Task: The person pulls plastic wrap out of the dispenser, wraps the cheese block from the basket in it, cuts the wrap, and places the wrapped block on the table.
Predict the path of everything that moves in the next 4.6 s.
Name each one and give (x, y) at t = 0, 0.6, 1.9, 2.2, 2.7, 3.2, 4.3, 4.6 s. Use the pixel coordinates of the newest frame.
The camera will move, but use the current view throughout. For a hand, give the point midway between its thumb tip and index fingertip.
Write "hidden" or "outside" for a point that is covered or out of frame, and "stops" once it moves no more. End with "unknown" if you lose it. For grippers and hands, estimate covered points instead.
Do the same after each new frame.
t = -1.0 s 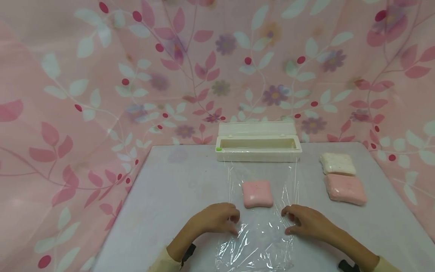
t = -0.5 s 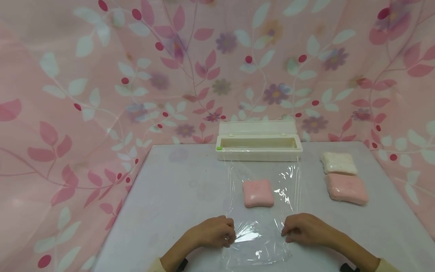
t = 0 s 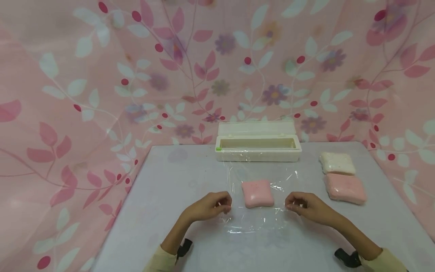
pink cheese block: (258, 193) (258, 193) (260, 191) (261, 190) (259, 179) (256, 170) (255, 167) (256, 166)
clear plastic wrap sheet: (259, 196) (259, 183) (260, 183) (261, 183) (259, 174) (256, 168) stops
left hand: (229, 210) (230, 181) (250, 202) (249, 198) (246, 179) (244, 165) (220, 150) (221, 149)
right hand: (286, 208) (282, 183) (273, 196) (273, 196) (271, 182) (266, 167) (269, 164) (269, 164)

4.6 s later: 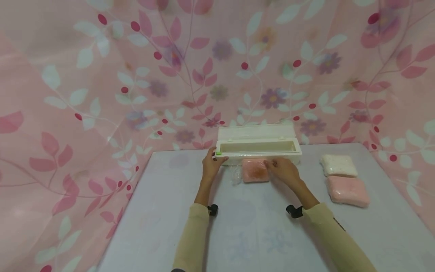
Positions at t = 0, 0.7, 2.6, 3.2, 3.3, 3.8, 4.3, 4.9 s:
left hand: (221, 153) (221, 153) (221, 152) (225, 156) (224, 157) (224, 163) (227, 161) (233, 172)
right hand: (269, 168) (256, 153) (310, 158) (298, 155) (297, 154) (295, 158) (291, 163) (285, 168)

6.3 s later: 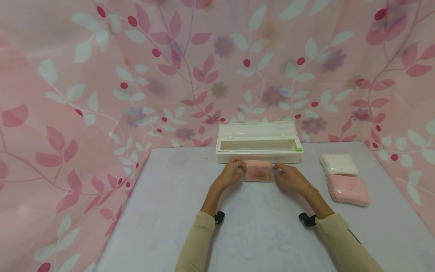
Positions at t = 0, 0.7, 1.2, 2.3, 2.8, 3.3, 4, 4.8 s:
pink cheese block: (258, 171) (256, 175) (257, 194) (259, 201) (258, 202) (258, 201) (258, 204) (259, 205)
clear plastic wrap sheet: (258, 171) (257, 175) (258, 197) (259, 204) stops
left hand: (242, 174) (241, 168) (250, 175) (254, 207) (253, 235) (256, 229) (250, 209) (252, 205)
right hand: (274, 174) (271, 185) (267, 221) (267, 231) (263, 233) (262, 232) (263, 211) (263, 207)

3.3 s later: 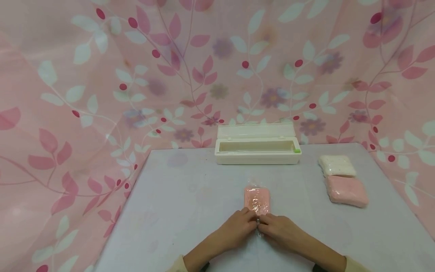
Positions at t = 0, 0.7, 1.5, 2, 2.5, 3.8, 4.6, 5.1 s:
left hand: (255, 230) (248, 210) (251, 206) (262, 209) (269, 222) (257, 209) (260, 218) (258, 209)
right hand: (261, 232) (261, 212) (262, 208) (273, 201) (282, 199) (278, 213) (264, 224) (263, 213)

